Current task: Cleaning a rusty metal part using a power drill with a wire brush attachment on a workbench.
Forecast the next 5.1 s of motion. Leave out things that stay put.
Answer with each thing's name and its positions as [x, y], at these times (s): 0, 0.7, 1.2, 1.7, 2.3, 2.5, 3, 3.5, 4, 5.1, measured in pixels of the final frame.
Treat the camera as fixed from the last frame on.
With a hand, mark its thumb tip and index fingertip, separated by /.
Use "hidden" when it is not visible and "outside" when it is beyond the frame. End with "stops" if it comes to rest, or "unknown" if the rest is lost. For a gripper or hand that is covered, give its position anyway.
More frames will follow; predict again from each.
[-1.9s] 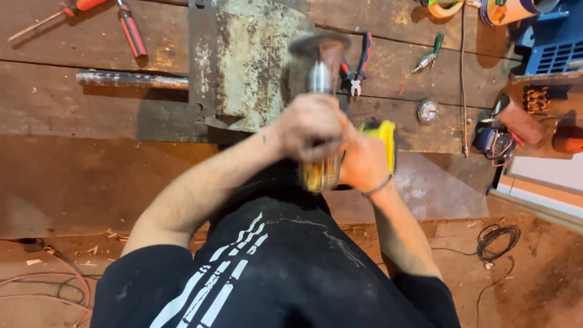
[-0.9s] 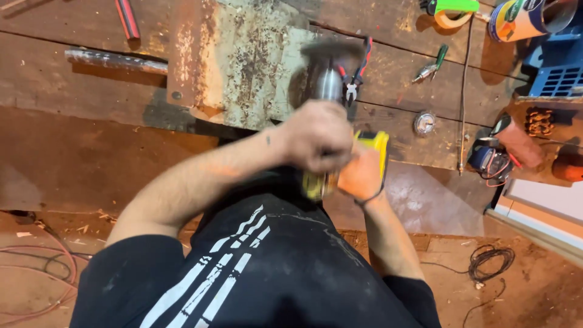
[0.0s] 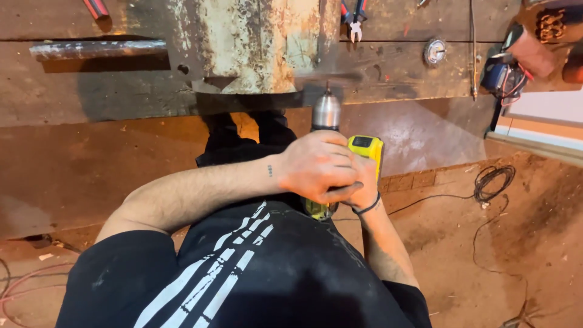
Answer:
yellow cordless drill with wire wheel brush: [325, 159] [311, 148] [302, 161] [302, 151] [288, 154] [286, 165] [280, 153] [264, 173] [267, 143] [308, 130]
left hand: [357, 190]/[339, 180] [339, 175]/[328, 168] [328, 191]/[316, 181] [338, 180]/[324, 174] [329, 183]/[309, 180] [314, 202]/[305, 180] [307, 199]/[291, 179] [288, 202]/[277, 183] [294, 184]/[284, 165] [332, 169]/[327, 150]
right hand: [323, 174]/[327, 160] [312, 162]/[314, 148] [301, 169]/[299, 160] [293, 161]/[291, 152] [281, 163]/[284, 153] [282, 177]/[279, 160] [278, 177]/[281, 158] [272, 191]/[280, 157] [270, 169]/[277, 140] [314, 150]/[315, 129]

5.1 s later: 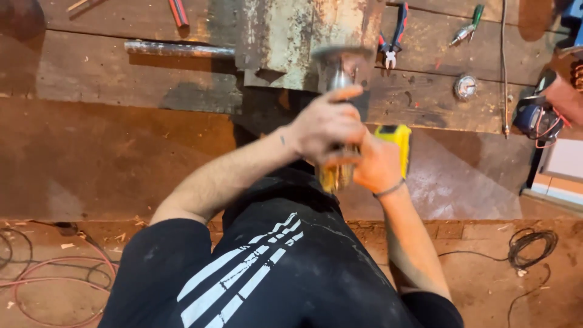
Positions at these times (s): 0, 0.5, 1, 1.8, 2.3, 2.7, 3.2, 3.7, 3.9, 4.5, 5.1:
yellow cordless drill with wire wheel brush: [339, 128] [385, 111] [409, 68] [398, 74] [390, 91] [392, 85] [384, 67] [383, 43] [394, 34] [399, 31] [410, 34]
left hand: [359, 161]/[356, 143] [413, 131]/[410, 117] [451, 72]/[435, 62] [446, 72]/[426, 67] [435, 94]/[420, 82] [434, 88]/[418, 73] [425, 75]/[412, 61] [428, 53]/[410, 40] [442, 37]/[419, 27] [458, 29]/[431, 22] [480, 19]/[446, 19]
right hand: [342, 151]/[345, 130] [413, 114]/[413, 99] [437, 58]/[421, 45] [419, 64]/[404, 48] [412, 97]/[398, 73] [407, 90]/[399, 71] [398, 87]/[394, 58] [390, 76]/[391, 45] [396, 70]/[391, 28] [397, 73]/[395, 54] [406, 77]/[406, 64]

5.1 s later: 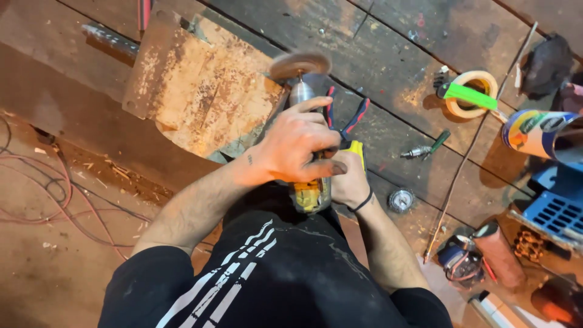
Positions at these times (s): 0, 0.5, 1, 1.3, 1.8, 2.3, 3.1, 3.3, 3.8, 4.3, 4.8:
yellow cordless drill with wire wheel brush: [308, 146] [328, 131] [301, 119] [293, 118] [273, 122] [265, 132] [238, 196] [248, 143] [220, 172] [212, 206] [214, 204]
left hand: [344, 175]/[324, 155] [371, 136]/[345, 131] [335, 121]/[312, 114] [312, 138]/[300, 120] [281, 155]/[284, 129] [271, 182]/[274, 149] [246, 251]/[241, 221] [258, 201]/[251, 175] [232, 222]/[224, 202] [229, 252]/[219, 233] [230, 249]/[222, 229]
right hand: [307, 177]/[314, 164] [326, 165]/[327, 138] [309, 151]/[313, 135] [305, 151]/[308, 135] [290, 157]/[279, 140] [289, 164]/[284, 154] [271, 209]/[267, 184] [272, 167]/[271, 132] [252, 194]/[249, 165] [245, 212]/[246, 190] [243, 212]/[241, 192]

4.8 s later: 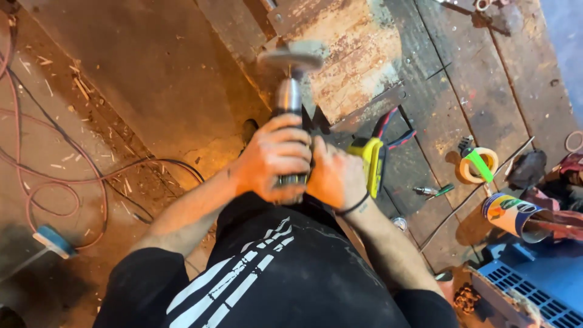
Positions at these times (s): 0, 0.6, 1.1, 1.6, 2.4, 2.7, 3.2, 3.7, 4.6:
yellow cordless drill with wire wheel brush: [292, 146] [223, 112] [199, 95] [225, 107] [273, 79] [296, 59] [275, 74] [259, 71] [242, 92]
left hand: [302, 190]/[302, 169] [205, 150]/[221, 134] [161, 123]/[184, 114] [184, 135]/[203, 122] [263, 111]/[274, 98] [276, 95]/[285, 83] [260, 103]/[270, 89] [243, 97]/[257, 86] [228, 122]/[239, 109]
right hand: [304, 167]/[314, 148] [243, 141]/[248, 130] [208, 121]/[220, 121] [220, 125]/[237, 126] [274, 122]/[302, 98] [283, 109]/[310, 92] [272, 117]/[302, 102] [264, 108]/[295, 91] [256, 133]/[279, 114]

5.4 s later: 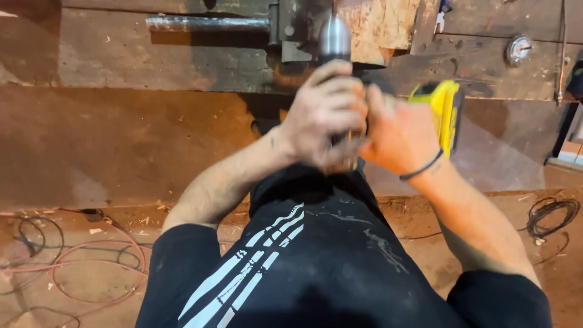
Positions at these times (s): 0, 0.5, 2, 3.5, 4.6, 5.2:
yellow cordless drill with wire wheel brush: [339, 100] [333, 118] [337, 105] [296, 31] [297, 68] [307, 104]
left hand: [367, 146]/[354, 130] [358, 167]/[347, 150] [360, 148]/[353, 134] [298, 68]/[292, 44] [294, 107]/[287, 83] [317, 151]/[307, 130]
right hand: [355, 135]/[371, 107] [342, 150]/[362, 123] [355, 127]/[369, 107] [318, 73]/[329, 43] [314, 106]/[332, 68] [319, 132]/[338, 106]

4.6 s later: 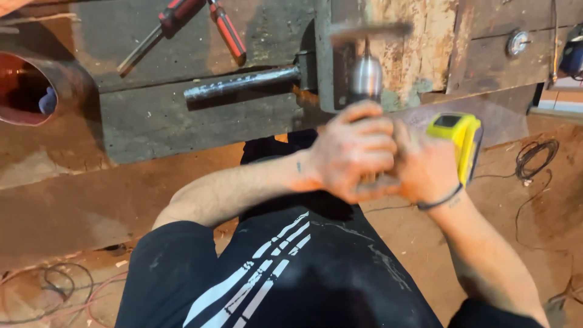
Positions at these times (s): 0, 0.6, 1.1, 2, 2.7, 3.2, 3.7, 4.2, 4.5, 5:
yellow cordless drill with wire wheel brush: [371, 137] [381, 163] [377, 149] [362, 189] [370, 148] [358, 145] [356, 152] [351, 135] [353, 123] [380, 151]
left hand: [393, 186]/[380, 164] [410, 213]/[395, 193] [406, 203]/[391, 185] [391, 227]/[382, 213] [402, 202]/[386, 183] [391, 203]/[378, 184] [392, 198]/[377, 180] [384, 179]/[372, 158] [387, 165]/[378, 147] [408, 198]/[399, 176]
right hand: [379, 158]/[393, 124] [384, 178]/[401, 155] [381, 173]/[397, 151] [373, 194]/[382, 174] [372, 170]/[386, 135] [372, 160]/[383, 145] [374, 162]/[382, 146] [370, 159]/[384, 125] [372, 148]/[389, 115] [384, 173]/[402, 150]

